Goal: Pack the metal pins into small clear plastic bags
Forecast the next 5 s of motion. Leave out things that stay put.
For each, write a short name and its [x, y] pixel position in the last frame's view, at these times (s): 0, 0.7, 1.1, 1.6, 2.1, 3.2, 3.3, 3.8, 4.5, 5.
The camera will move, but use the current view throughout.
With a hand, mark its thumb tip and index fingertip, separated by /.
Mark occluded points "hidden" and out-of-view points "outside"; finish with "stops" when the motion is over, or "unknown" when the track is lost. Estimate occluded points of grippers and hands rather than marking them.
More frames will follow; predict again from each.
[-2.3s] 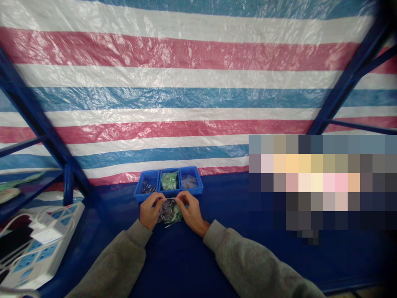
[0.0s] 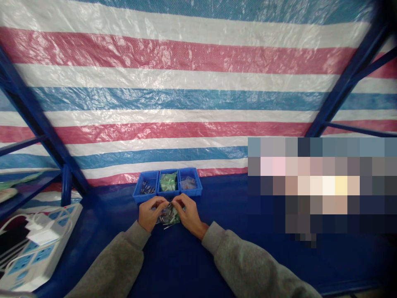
thin metal pin: [171, 202] [170, 201] [170, 201] [170, 198] [171, 198] [171, 199] [171, 200] [169, 203] [174, 195] [172, 199]
left hand: [167, 203]/[167, 204] [164, 200]/[166, 199] [165, 201]/[166, 204] [163, 200]/[165, 197] [162, 202]/[166, 195] [167, 200]/[168, 194] [166, 200]/[168, 194] [166, 201]/[168, 195] [168, 196]/[168, 194] [169, 202]/[170, 202]
right hand: [175, 202]/[172, 205] [175, 202]/[173, 202] [175, 203]/[173, 206] [177, 201]/[173, 201] [179, 200]/[175, 200] [178, 199]/[173, 199] [178, 200]/[173, 200] [174, 204]/[171, 205] [181, 196]/[177, 198] [177, 200]/[174, 201]

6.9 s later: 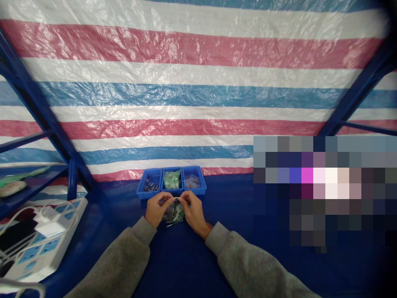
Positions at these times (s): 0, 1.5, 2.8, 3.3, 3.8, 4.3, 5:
left hand: [174, 200]/[173, 199] [172, 199]/[177, 191] [172, 200]/[172, 197] [173, 200]/[174, 200] [173, 200]/[172, 206] [173, 201]/[173, 208] [172, 198]/[173, 197]

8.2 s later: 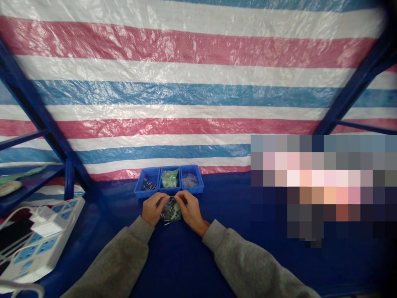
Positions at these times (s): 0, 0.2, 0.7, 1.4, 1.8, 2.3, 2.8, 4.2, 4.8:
thin metal pin: [172, 196] [172, 197] [171, 193] [172, 195] [171, 198] [170, 200] [153, 185] hidden hidden
left hand: [168, 198]/[169, 199] [168, 198]/[168, 201] [164, 196]/[165, 194] [165, 196]/[169, 191] [167, 197]/[166, 191] [168, 198]/[167, 192] [154, 190]/[156, 185] [169, 201]/[173, 199] [171, 224]/[162, 215]
right hand: [178, 198]/[175, 199] [177, 198]/[175, 200] [179, 197]/[174, 197] [181, 195]/[175, 196] [178, 198]/[173, 199] [174, 202]/[172, 204] [179, 197]/[175, 197] [174, 205]/[174, 202] [173, 205]/[175, 199]

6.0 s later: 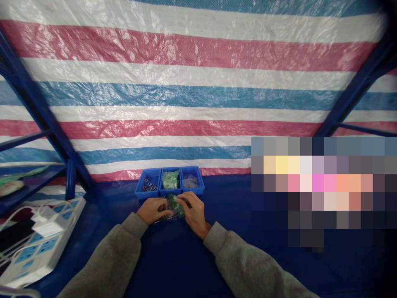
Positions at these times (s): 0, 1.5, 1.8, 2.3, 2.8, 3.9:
green-tinted plastic bags: [174, 206] [171, 201] [170, 199] [170, 199] [170, 202] [171, 202]
left hand: [173, 213]/[165, 211] [171, 204]/[172, 201] [170, 201]/[169, 201] [170, 201]/[169, 193] [171, 202]/[171, 202] [171, 200]/[169, 194]

